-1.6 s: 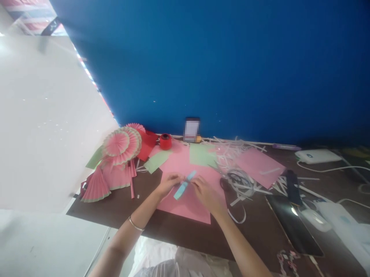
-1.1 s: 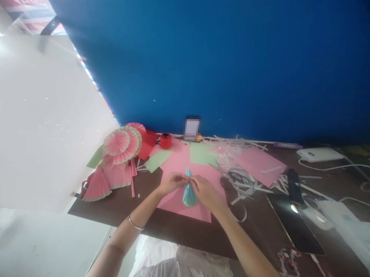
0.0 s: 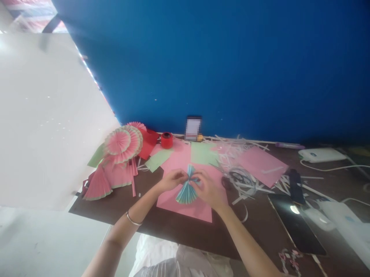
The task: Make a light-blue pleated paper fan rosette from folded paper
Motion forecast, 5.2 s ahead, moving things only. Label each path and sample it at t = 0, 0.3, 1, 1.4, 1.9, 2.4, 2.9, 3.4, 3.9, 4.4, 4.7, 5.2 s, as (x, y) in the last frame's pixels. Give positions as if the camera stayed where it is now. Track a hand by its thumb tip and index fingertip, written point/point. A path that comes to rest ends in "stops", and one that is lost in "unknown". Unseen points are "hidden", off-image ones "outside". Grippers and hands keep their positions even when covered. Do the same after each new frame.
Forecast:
light-blue pleated paper fan: (188, 186) (189, 187) (190, 186) (192, 188) (190, 187) (189, 188) (189, 184) (189, 182) (188, 180) stops
right hand: (192, 180)/(192, 181) (193, 179)/(192, 181) (192, 183)/(189, 183) (194, 178)/(193, 178) (191, 181)/(191, 184) (192, 182)/(191, 184) (191, 182)/(191, 184) (192, 178)/(194, 174) (191, 175)/(188, 173) (189, 174)/(188, 176) (192, 173)/(189, 174) (191, 172)/(190, 176)

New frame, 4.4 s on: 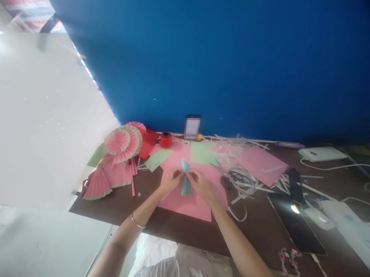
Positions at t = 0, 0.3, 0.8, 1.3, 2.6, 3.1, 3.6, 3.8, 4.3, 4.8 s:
light-blue pleated paper fan: (186, 178) (186, 178) (186, 178) (185, 178) (191, 180) (191, 177) (194, 172) (193, 170) (186, 172) (186, 171)
dark-handled scissors: (224, 177) (224, 177) (224, 177) (224, 177) hidden (226, 173) (233, 171) (219, 171) (203, 172) (202, 171)
left hand: (184, 173)/(184, 176) (184, 172)/(183, 175) (183, 171)/(183, 174) (181, 169)/(182, 173) (193, 173)/(192, 174) (188, 167)/(193, 167) (185, 161)/(191, 159) (185, 159)/(191, 157) (187, 159)/(191, 157) (189, 159)/(192, 156)
right hand: (188, 174)/(187, 175) (191, 172)/(188, 174) (190, 171)/(189, 175) (189, 173)/(191, 178) (217, 168)/(213, 167) (232, 178)/(232, 175) (238, 175)/(247, 171) (223, 177)/(226, 177) (208, 176)/(214, 180) (205, 174)/(213, 179)

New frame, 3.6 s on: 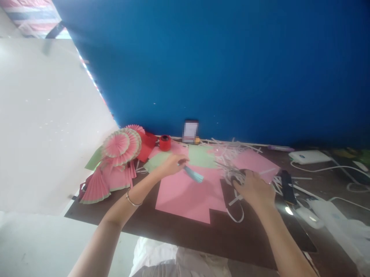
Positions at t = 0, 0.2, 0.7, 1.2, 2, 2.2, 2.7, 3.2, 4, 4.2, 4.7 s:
light-blue pleated paper fan: (193, 174) (191, 173) (185, 174) (184, 173) (182, 182) (174, 183) (174, 183) (174, 183) (175, 181) (178, 182) (180, 182)
dark-handled scissors: (230, 173) (217, 173) (201, 173) (200, 172) (200, 173) (204, 171) (226, 180) (224, 182) stops
left hand: (184, 163)/(190, 162) (184, 161)/(190, 160) (186, 162)/(190, 159) (188, 161)/(191, 158) (190, 163)/(190, 162) (178, 156)/(181, 155) (171, 177)/(165, 178) (166, 173)/(168, 175) (166, 178)/(169, 179) (169, 182)/(173, 181) (170, 183)/(174, 181)
right hand: (234, 177)/(242, 173) (221, 178)/(223, 179) (206, 177)/(212, 182) (203, 176)/(211, 181) (203, 176)/(210, 181) (208, 175)/(215, 181) (227, 185)/(233, 187) (214, 184)/(210, 184) (190, 184)/(186, 184) (191, 184)/(186, 185) (193, 183)/(188, 182)

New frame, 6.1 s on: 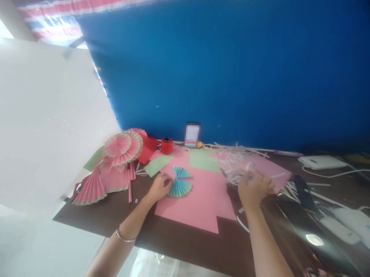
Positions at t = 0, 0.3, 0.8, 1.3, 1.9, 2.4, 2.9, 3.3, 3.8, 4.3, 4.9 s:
light-blue pleated paper fan: (180, 182) (179, 184) (180, 185) (179, 188) (179, 188) (179, 188) (179, 188) (179, 188) (179, 188) (179, 188) (181, 191)
thin white tape roll: (254, 177) (245, 169) (186, 185) (185, 189) (184, 186) (182, 183) (183, 186) (183, 187) (178, 185) (177, 185) (175, 182)
left hand: (170, 181)/(173, 182) (170, 180)/(172, 181) (175, 176)/(178, 167) (178, 182)/(180, 181) (177, 181)/(178, 177) (174, 181)/(176, 172) (177, 185)/(181, 182) (181, 189)/(182, 187) (183, 192)/(181, 191) (183, 191)/(180, 192) (180, 187)/(180, 187)
right hand: (245, 172)/(245, 170) (232, 173)/(229, 169) (198, 182)/(193, 176) (194, 184)/(196, 172) (196, 184)/(196, 177) (189, 188)/(189, 182) (191, 187)/(190, 179) (191, 188)/(187, 181) (190, 188)/(187, 182) (191, 188)/(190, 186) (191, 188)/(190, 187)

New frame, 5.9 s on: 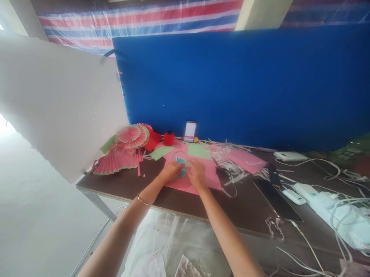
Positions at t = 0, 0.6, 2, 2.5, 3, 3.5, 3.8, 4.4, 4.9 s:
light-blue pleated paper fan: (182, 167) (182, 167) (178, 168) (180, 169) (183, 166) (178, 161) (179, 161) (173, 159) (172, 158)
thin white tape roll: (179, 158) (178, 157) (162, 157) stops
left hand: (180, 168)/(185, 165) (181, 167)/(183, 165) (167, 160)/(168, 158) (176, 165)/(176, 165) (182, 165)/(181, 166) (178, 160)/(176, 159) (177, 159)/(177, 159) (175, 158)/(174, 158) (174, 158)/(174, 154)
right hand: (187, 166)/(185, 161) (186, 166)/(185, 167) (195, 164)/(198, 153) (191, 166)/(191, 155) (194, 164)/(196, 155) (198, 161)/(196, 161) (198, 161)/(198, 160) (196, 164)/(197, 163) (196, 163)/(197, 163)

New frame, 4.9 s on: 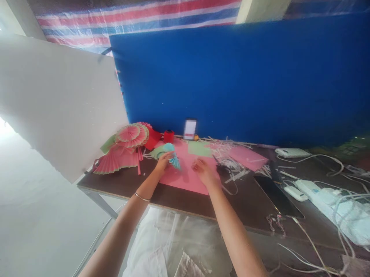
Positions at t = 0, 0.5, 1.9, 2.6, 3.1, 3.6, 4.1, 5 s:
light-blue pleated paper fan: (172, 156) (175, 158) (184, 157) (185, 159) (188, 161) (188, 162) (183, 160) (181, 159)
left hand: (174, 156)/(174, 152) (179, 160)/(178, 155) (182, 168)/(188, 157) (183, 169)/(189, 162) (183, 170)/(191, 165) (184, 171)/(192, 165) (183, 162)/(185, 157) (180, 162)/(184, 156)
right hand: (196, 161)/(197, 161) (193, 162)/(195, 161) (186, 163)/(185, 165) (186, 164)/(184, 165) (187, 163)/(186, 166) (188, 163)/(187, 166) (185, 163)/(185, 161) (185, 167)/(187, 162)

